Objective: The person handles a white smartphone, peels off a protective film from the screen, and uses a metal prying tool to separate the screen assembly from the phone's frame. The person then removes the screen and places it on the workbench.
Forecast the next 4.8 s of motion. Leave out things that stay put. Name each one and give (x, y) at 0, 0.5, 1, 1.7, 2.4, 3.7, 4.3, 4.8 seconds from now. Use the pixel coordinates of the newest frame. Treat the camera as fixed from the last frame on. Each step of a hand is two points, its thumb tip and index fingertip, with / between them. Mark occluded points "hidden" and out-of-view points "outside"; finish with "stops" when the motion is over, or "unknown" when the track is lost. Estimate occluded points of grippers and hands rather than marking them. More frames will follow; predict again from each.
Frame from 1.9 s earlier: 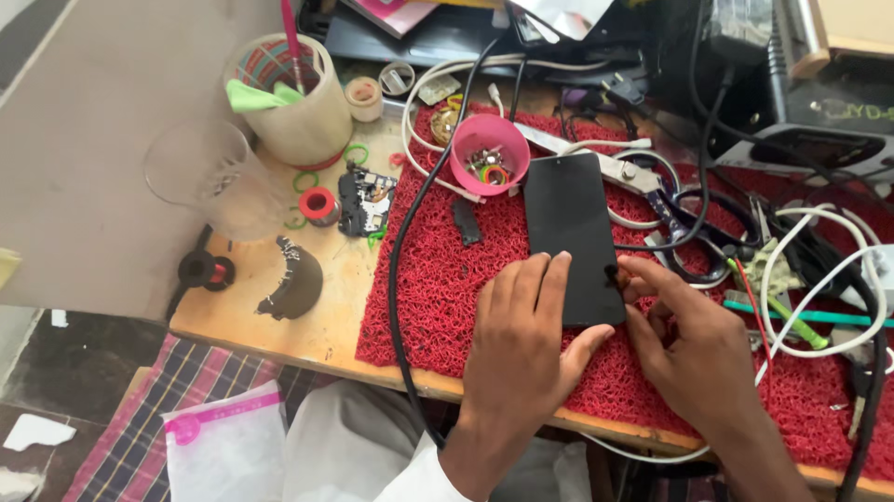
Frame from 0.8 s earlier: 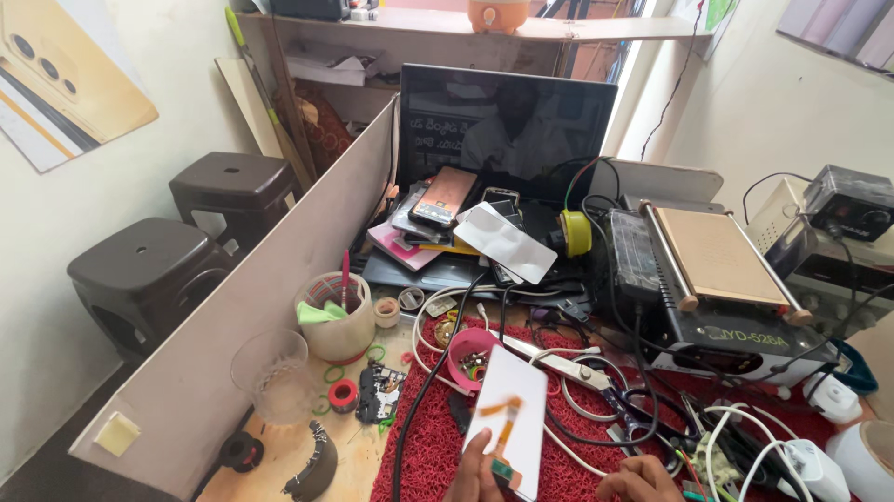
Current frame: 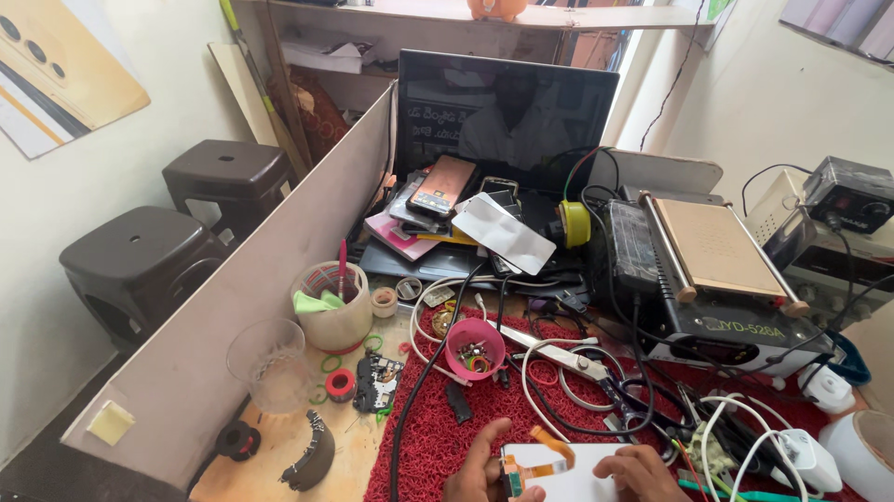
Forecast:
phone screen assembly with orange flex cable: (566, 474) (565, 472) (563, 477) (561, 479) (563, 486) (550, 491) outside outside
left hand: (532, 490)/(501, 423) (525, 486)/(502, 423) (528, 483)/(509, 428) (509, 467)/(501, 428) (514, 467)/(502, 445) outside/(523, 490) outside/(525, 476) outside/(530, 476)
right hand: (615, 486)/(598, 468) (607, 480)/(591, 466) (606, 479)/(589, 464) (605, 485)/(588, 467) (499, 343)/(482, 339) outside/(609, 497) outside outside

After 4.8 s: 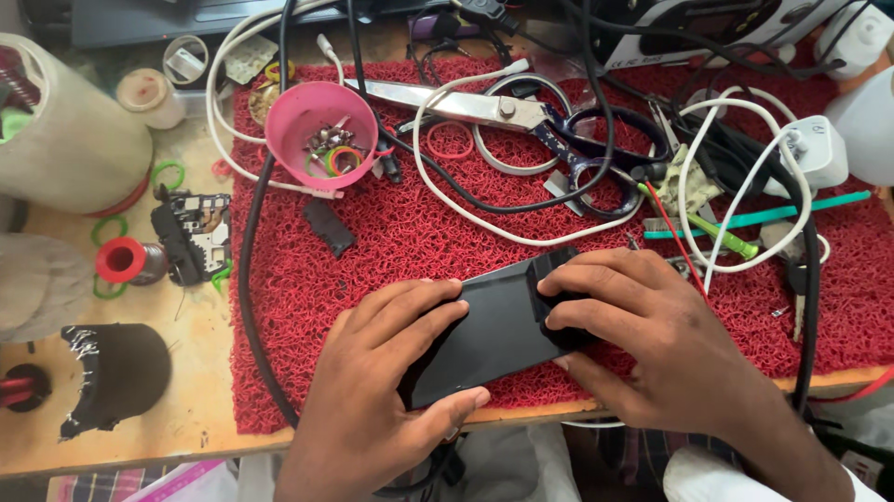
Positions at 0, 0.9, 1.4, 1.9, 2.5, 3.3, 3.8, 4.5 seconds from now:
phone screen assembly with orange flex cable: (496, 329) (497, 337) (507, 268) (513, 269) (522, 271) (525, 285) (511, 321) (509, 312)
bunch of metal keys with one long key: (786, 248) hidden hidden hidden hidden hidden hidden (834, 241)
left hand: (482, 405)/(459, 306) (474, 391)/(461, 319) (464, 290)/(467, 269) unknown
right hand: (567, 364)/(558, 323) (576, 369)/(576, 332) (550, 290)/(545, 272) (630, 224)/(618, 190) (626, 224)/(624, 196) (623, 231)/(630, 204) (761, 223)/(774, 194) (799, 243)/(813, 227)

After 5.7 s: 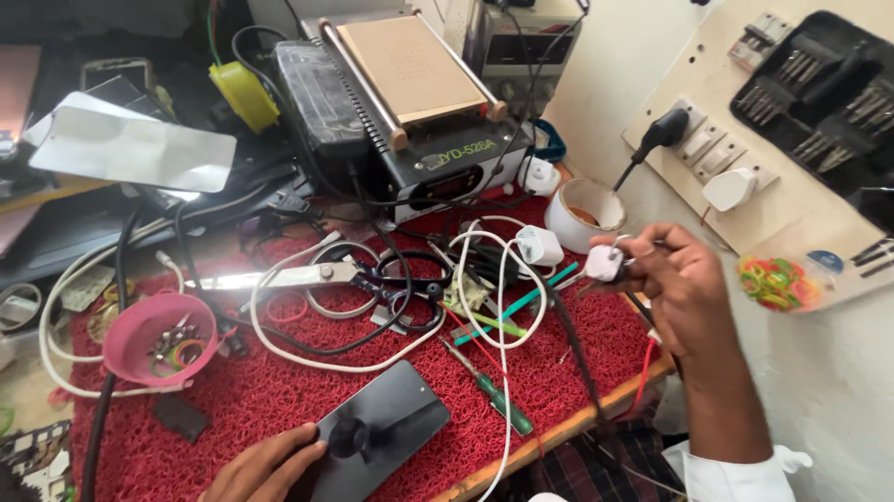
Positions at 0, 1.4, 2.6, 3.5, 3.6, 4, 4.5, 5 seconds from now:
phone screen assembly with orange flex cable: (366, 439) (368, 415) (308, 469) (311, 465) (310, 468) (304, 470) stops
bunch of metal keys with one long key: (603, 265) hidden (453, 431) (461, 416) (471, 410) (534, 381) (527, 343) (450, 404)
left hand: (296, 484)/(316, 446) (305, 468)/(319, 439) outside/(265, 447) outside/(261, 439) outside/(262, 441) outside/(258, 449) outside/(226, 444) (205, 491)/(177, 447)
right hand: (642, 242)/(637, 244) (536, 236)/(534, 238) (515, 461)/(472, 447) (519, 448)/(476, 432) (536, 453)/(490, 438) (502, 473)/(477, 430) (508, 471)/(511, 446) outside/(455, 482)

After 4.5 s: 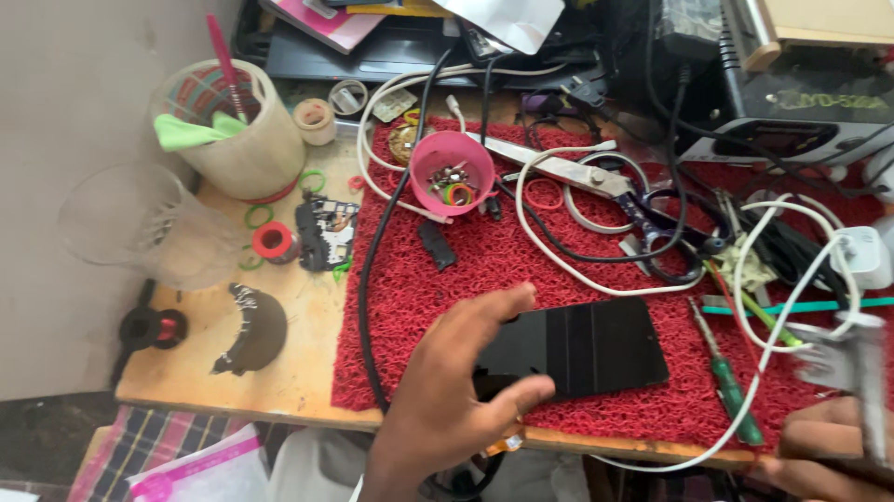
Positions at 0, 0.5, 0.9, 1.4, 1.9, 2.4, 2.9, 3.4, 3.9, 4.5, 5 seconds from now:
phone screen assembly with orange flex cable: (573, 350) (573, 350) (573, 350) (573, 350) (567, 358) (584, 351) (569, 302) (514, 295) (567, 302) (579, 349) (592, 391)
bunch of metal keys with one long key: (859, 370) (738, 379) (614, 409) (661, 398) (664, 407) (804, 345) (772, 321) (750, 344) (731, 353) stops
left hand: (540, 388)/(519, 291) (482, 319)/(470, 271) (486, 316)/(478, 272) (493, 316)/(484, 274) (512, 326)/(506, 295) (573, 409)/(556, 321) (521, 346)/(513, 323) (460, 306)/(495, 292) (514, 327)/(541, 315) (524, 326)/(540, 292) (501, 354)/(531, 319)
right hand: (736, 479)/(743, 457) (667, 476)/(685, 452) (629, 479)/(657, 461) (671, 455)/(707, 456) (669, 464)/(704, 463) (776, 398)/(783, 405) (761, 351)/(768, 351) (751, 369)/(765, 344) (636, 355)/(627, 294) (629, 366)/(598, 349) (645, 394)/(623, 368)

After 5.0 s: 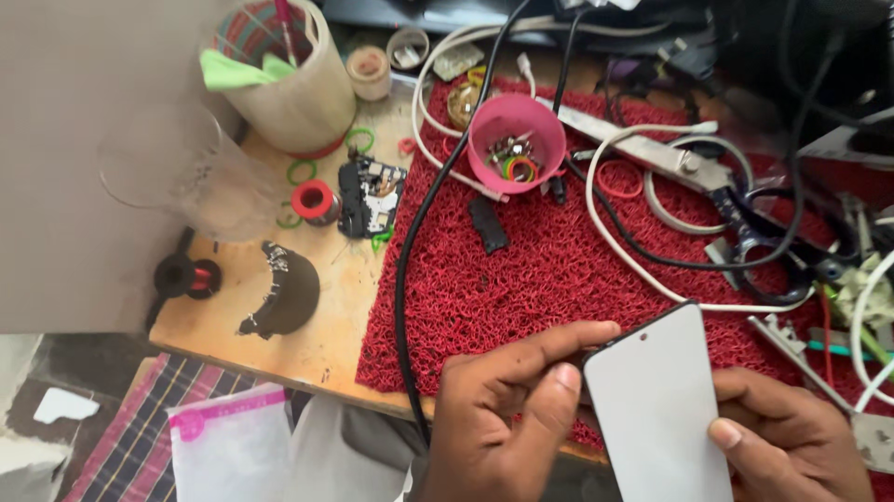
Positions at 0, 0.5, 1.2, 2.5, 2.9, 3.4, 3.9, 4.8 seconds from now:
phone screen assembly with orange flex cable: (659, 418) (681, 434) (675, 501) (684, 499) outside outside outside outside
left hand: (567, 371)/(610, 335) (593, 411)/(629, 371) (680, 476)/(681, 456) (681, 453)/(723, 435) (685, 486)/(730, 470) outside outside outside
right hand: (718, 429)/(694, 392) (730, 434)/(714, 405) (806, 494)/(769, 469) (774, 501)/(799, 484) outside outside outside outside

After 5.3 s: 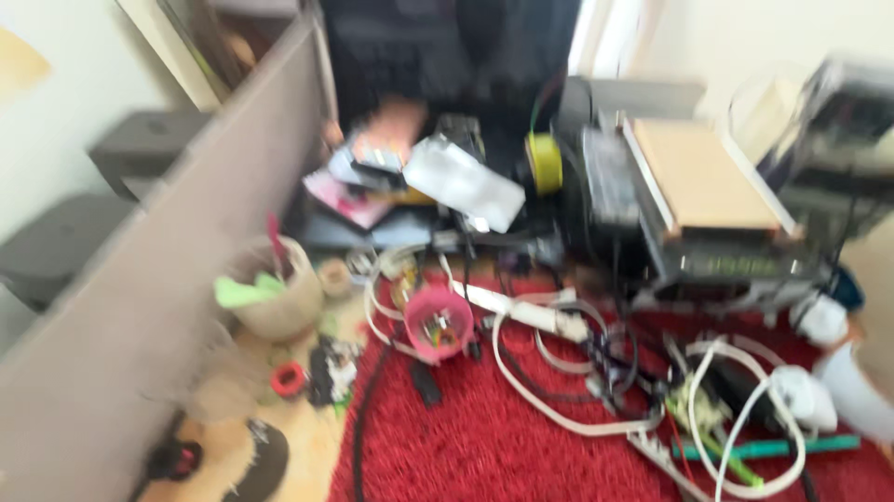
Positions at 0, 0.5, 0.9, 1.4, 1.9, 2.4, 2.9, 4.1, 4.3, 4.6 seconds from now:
phone screen assembly with orange flex cable: (539, 446) (507, 398) (454, 409) (460, 427) (470, 453) (483, 491) (509, 466) outside stops
small thin metal prying blade: hidden hidden hidden hidden hidden (603, 358) (598, 369) (623, 489) (617, 487) (623, 496)
left hand: (580, 501)/(592, 485) (523, 402)/(525, 378) (441, 413)/(448, 385) (440, 417)/(445, 387) (450, 418)/(449, 385) (540, 487)/(438, 460) (494, 460)/(456, 434) outside/(549, 483) outside/(553, 485) outside/(559, 485)
right hand: outside (598, 355)/(597, 344) (594, 351)/(611, 344) (606, 356)/(619, 344) (619, 356)/(624, 356) (598, 373)/(597, 343) (588, 375)/(596, 359) (621, 494)/(621, 466) (616, 501)/(614, 473) outside/(620, 471)

